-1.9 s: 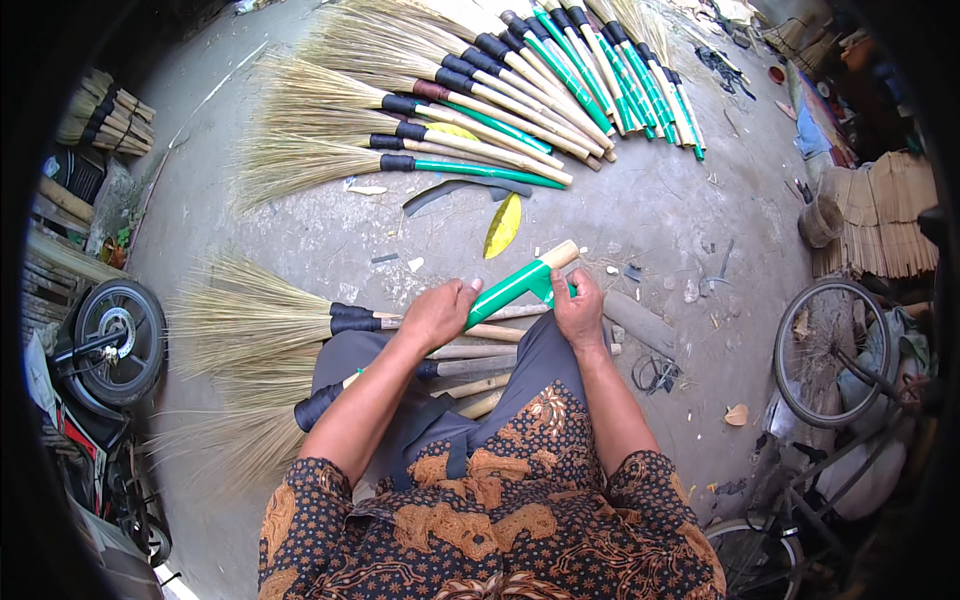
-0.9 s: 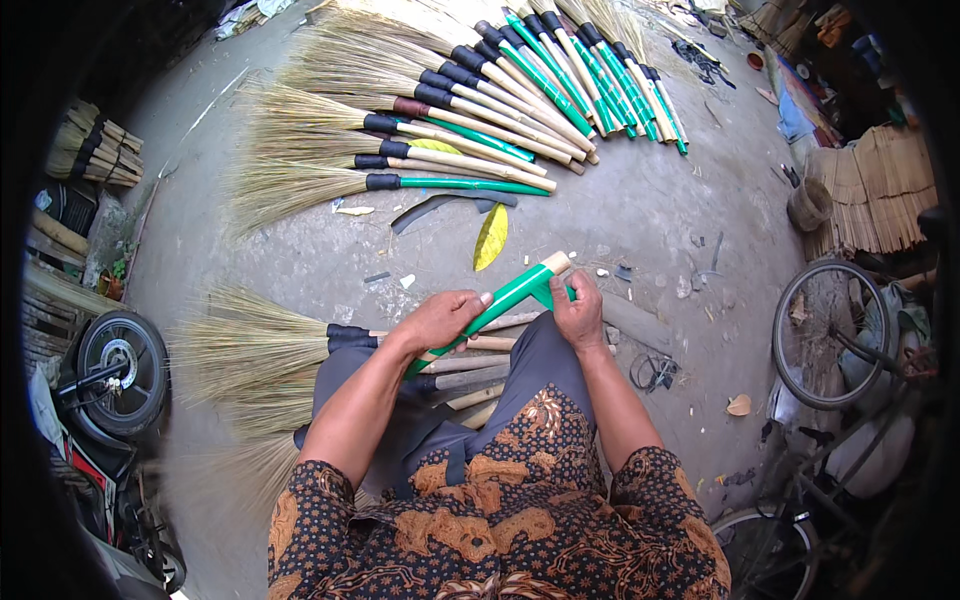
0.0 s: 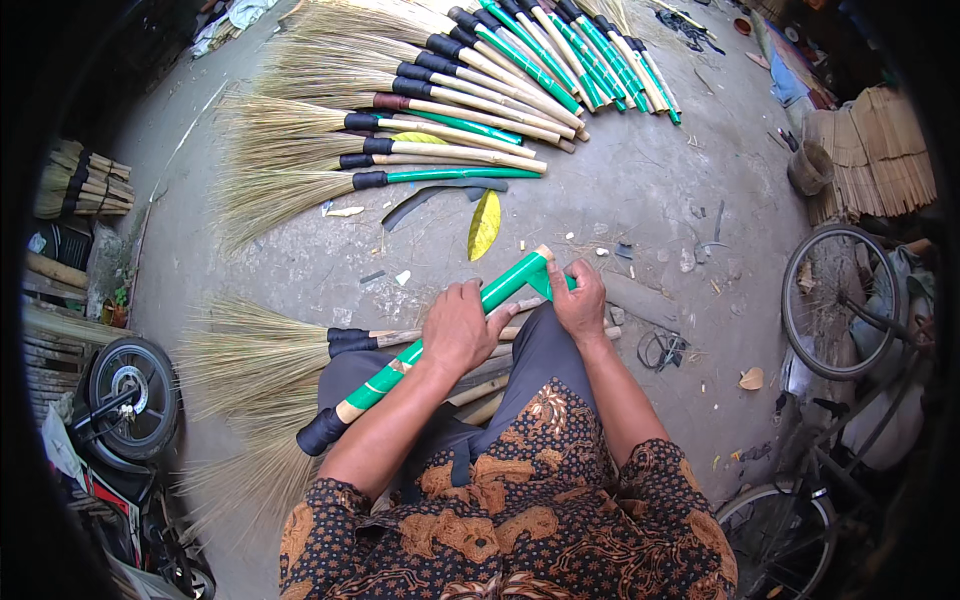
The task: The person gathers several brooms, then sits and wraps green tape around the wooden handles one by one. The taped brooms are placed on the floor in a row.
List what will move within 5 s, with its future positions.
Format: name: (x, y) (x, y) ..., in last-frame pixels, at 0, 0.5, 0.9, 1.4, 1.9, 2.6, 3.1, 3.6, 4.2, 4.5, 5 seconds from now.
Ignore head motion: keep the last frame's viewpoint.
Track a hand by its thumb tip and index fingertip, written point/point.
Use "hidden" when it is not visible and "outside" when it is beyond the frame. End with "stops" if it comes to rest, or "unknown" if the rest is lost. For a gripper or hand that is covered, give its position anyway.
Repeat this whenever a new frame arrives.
straw broom with striped green-taped handle: (326, 429) (512, 296) (380, 423) (442, 531) (310, 432) (570, 302) (314, 345) (348, 260) (381, 170) (379, 239) (379, 239)
green tape roll: (562, 282) (565, 280) (553, 300) (568, 410) (573, 453) (584, 319) (653, 313) (631, 327) (585, 270) (594, 335) (612, 328)
left hand: (498, 293)/(474, 283) (515, 295)/(509, 276) (527, 314)/(494, 287) (488, 526)/(463, 458) (471, 588)/(458, 533) (530, 337)/(526, 227) (423, 347)/(420, 318) (438, 288)/(433, 265) (418, 227)/(405, 204) (426, 341)/(414, 330) (381, 353)/(375, 336)
right hand: (551, 268)/(568, 283) (543, 274)/(565, 284) (550, 311)/(565, 314) (538, 481)/(594, 455) (616, 506)/(607, 495) (538, 316)/(556, 265) (678, 264)/(665, 272) (661, 285)/(650, 283) (584, 222)/(600, 218) (590, 298)/(590, 312) (620, 369)/(615, 377)

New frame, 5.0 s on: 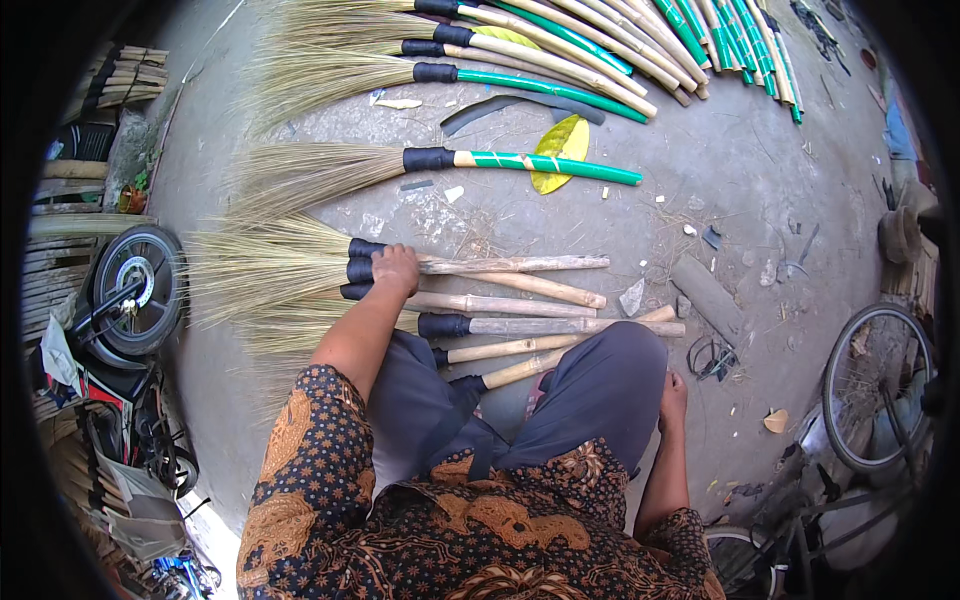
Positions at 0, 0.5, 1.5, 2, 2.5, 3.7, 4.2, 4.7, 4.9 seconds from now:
green tape roll: (679, 328) (715, 338) (608, 368) (661, 389) (664, 375) (655, 354) (666, 353) (650, 356) (654, 358)
straw broom with mottled wooden handle: (372, 250) (349, 251) (547, 433) (547, 433) (547, 433) (492, 465) (482, 483) (587, 427) (494, 465)
left hand: (408, 275)/(405, 253) (381, 256)/(368, 220) (572, 363)/(584, 338) (592, 332)/(586, 328) (601, 315)/(593, 316) (595, 358)/(588, 330) (613, 338)/(598, 340) (616, 310)/(591, 283) (623, 342)/(604, 331)
right hand: (665, 366)/(656, 371) (725, 338)/(722, 324) (607, 409)/(607, 390) (656, 370)/(668, 386) (666, 346)/(675, 365) (632, 341)/(650, 342) (651, 329)/(663, 344) (636, 332)/(652, 342) (638, 336)/(651, 345)

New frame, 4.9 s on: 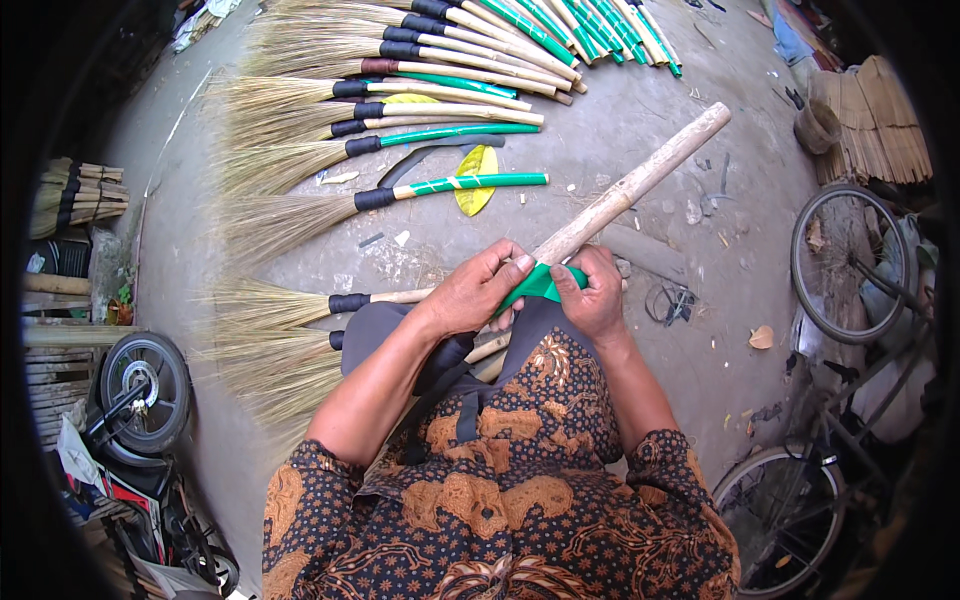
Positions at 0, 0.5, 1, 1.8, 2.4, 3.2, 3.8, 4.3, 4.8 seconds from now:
green tape roll: (570, 280) (577, 279) (580, 282) (559, 278) (559, 274) (579, 266) (597, 269) (596, 271) (603, 275)
straw broom with mottled wooden handle: (450, 355) (498, 296) (522, 286) (491, 286) (491, 291) (502, 296) (467, 352) (491, 342) (535, 288)
left hand: (538, 274)/(527, 278) (541, 268)/(519, 265) (539, 260)/(514, 259) (508, 260)/(496, 273) (514, 279)/(495, 294) (520, 274)/(495, 259) (530, 271)/(538, 282) (544, 263)/(545, 292) (553, 269)/(524, 274)
right hand: (548, 267)/(565, 274) (558, 262)/(574, 272) (562, 267)/(582, 277) (541, 263)/(559, 274) (543, 257)/(560, 270) (565, 249)/(584, 264) (582, 250)/(598, 267) (584, 254)/(600, 269) (589, 258)/(606, 275)

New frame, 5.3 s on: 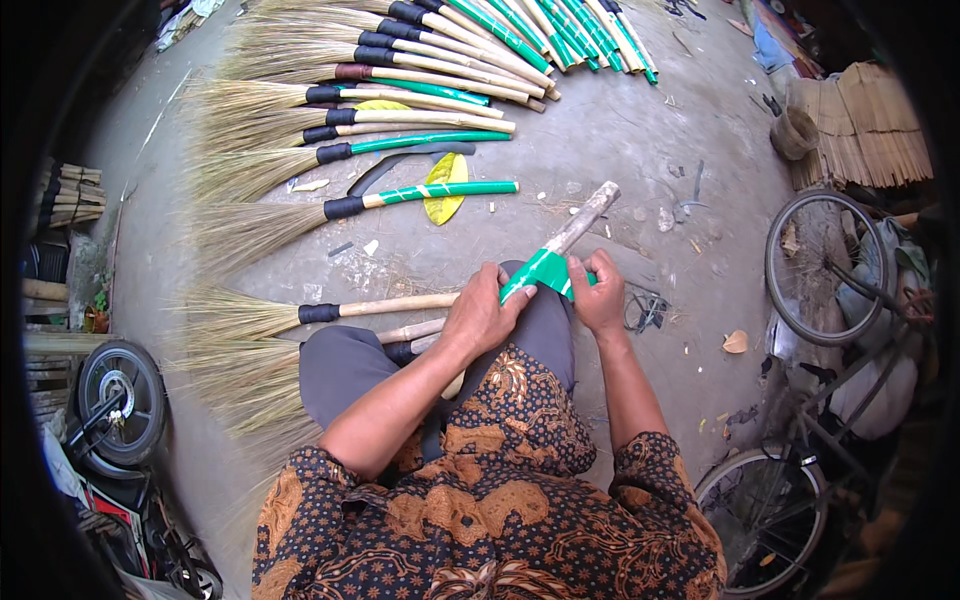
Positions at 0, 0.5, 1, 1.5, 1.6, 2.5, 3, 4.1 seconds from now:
green tape roll: (582, 279) (595, 286) (602, 282) (600, 284) (600, 283) (605, 280) (609, 280) (614, 275)
straw broom with mottled wooden handle: (507, 294) (453, 356) (450, 381) (456, 368) (470, 355) (473, 349) (537, 294) (544, 288)
left hand: (527, 287)/(498, 282) (524, 290)/(514, 292) (529, 282)/(537, 296) (535, 291)/(533, 314) (536, 292)/(525, 307) (539, 286)/(528, 308) (545, 278)/(525, 297) (557, 296)/(532, 274)
right hand: (570, 259)/(586, 277) (582, 266)/(597, 280) (592, 266)/(605, 283) (591, 265)/(605, 281) (588, 264)/(602, 280) (595, 257)/(608, 275) (599, 258)/(611, 278) (603, 258)/(616, 275)

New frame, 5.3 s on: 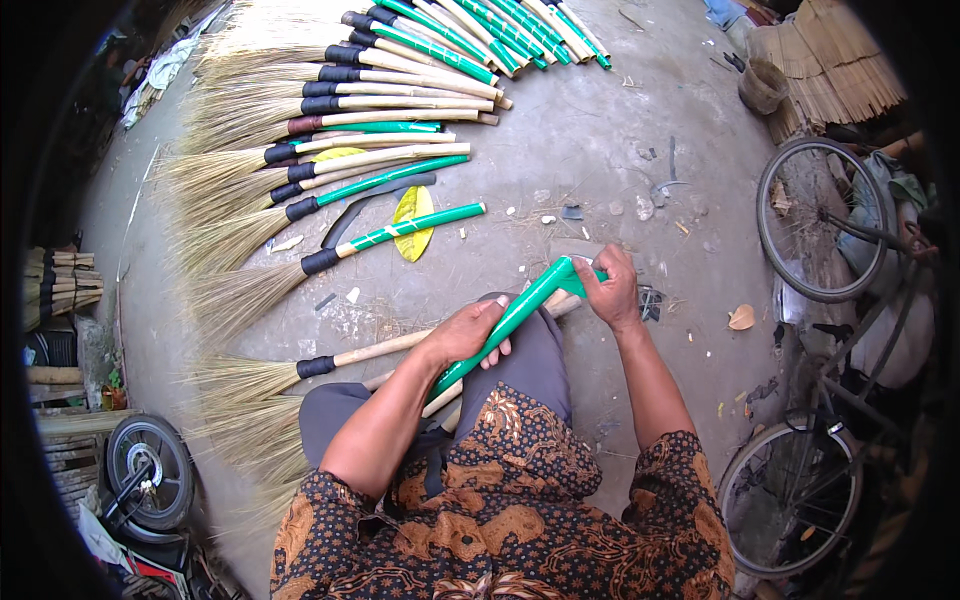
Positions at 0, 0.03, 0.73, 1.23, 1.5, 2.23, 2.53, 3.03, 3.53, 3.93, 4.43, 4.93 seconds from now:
green tape roll: (593, 277) (592, 278) (580, 295) (544, 272) (528, 286) (498, 476) (511, 408) (524, 323) (563, 350) (565, 346) (556, 343) (533, 343)
straw broom with mottled wooden handle: (449, 376) (454, 372) (509, 293) (303, 409) (401, 287) (268, 461) (205, 280) (89, 304) (274, 262) (280, 244) (288, 245) (288, 245)
straw broom with greyish wooden handle: (389, 390) (389, 390) (389, 390) (389, 390) (389, 390) (389, 390) (389, 390) (389, 390) (389, 390) (389, 390) (395, 387) (373, 369)
left hand: (514, 302)/(513, 316) (512, 301)/(510, 316) (516, 296)/(508, 286) (514, 284)/(492, 250) (472, 319)/(450, 273) outside/(306, 556) (169, 298)/(189, 250) (445, 209)/(451, 182) (435, 225)/(440, 213) (435, 162)/(418, 152) (398, 398)/(394, 388) (384, 388)/(376, 369)
right hand: (573, 263)/(594, 274) (573, 263)/(593, 274) (569, 275)/(577, 299) (526, 288)/(539, 297) (512, 302)/(543, 309) (497, 555)/(537, 548) (478, 499)/(539, 477) (523, 323)/(527, 312) (554, 356)/(566, 372) (553, 357)/(566, 372) (543, 358)/(554, 366) (518, 359)/(531, 371)

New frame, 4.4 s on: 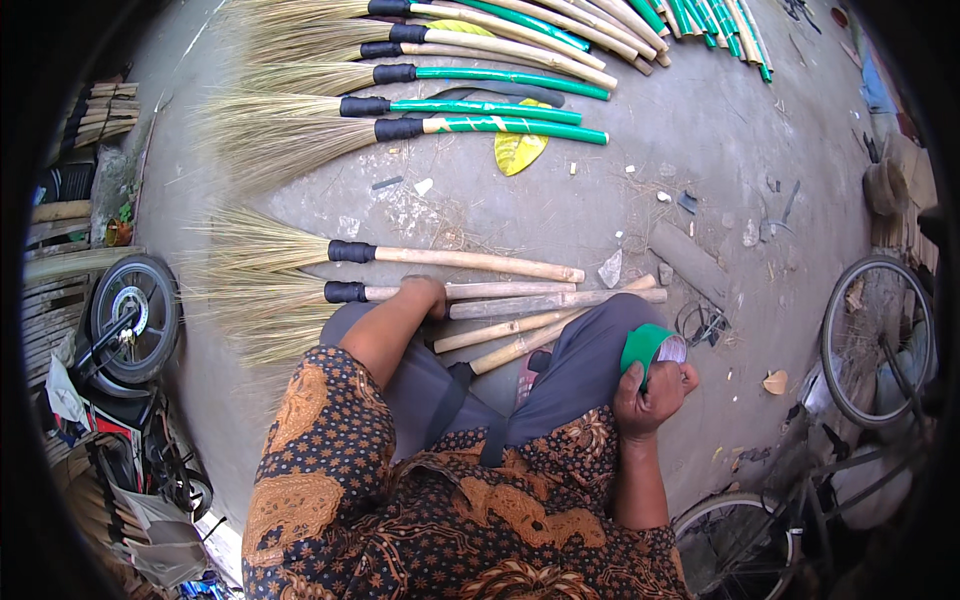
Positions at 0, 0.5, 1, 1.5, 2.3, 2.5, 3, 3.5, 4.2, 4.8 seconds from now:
green tape roll: (654, 351) (634, 342) (631, 314) (629, 348) (661, 380) (651, 371) (645, 374) (654, 371) (633, 324) (646, 326)
straw broom with greyish wooden handle: (441, 310) (427, 285) (339, 215) (550, 366) (567, 352) (567, 352) (572, 361) (553, 347) (559, 320) (545, 314)
left hand: (432, 315)/(429, 301) (424, 303)/(420, 277) (379, 230)/(378, 203) (563, 358)/(567, 306) (595, 339)/(581, 342) (590, 337)/(570, 339) (577, 349)/(589, 322) (576, 363)/(577, 322) (600, 314)/(575, 294) (589, 306)/(576, 269)
right hand: (635, 361)/(639, 374) (610, 353)/(617, 371) (626, 322)/(632, 313) (630, 368)/(635, 350) (648, 363)/(664, 382) (637, 359)/(653, 373) (635, 361)/(647, 371) (636, 357)/(652, 371) (622, 312)/(638, 326) (634, 312)/(648, 323)

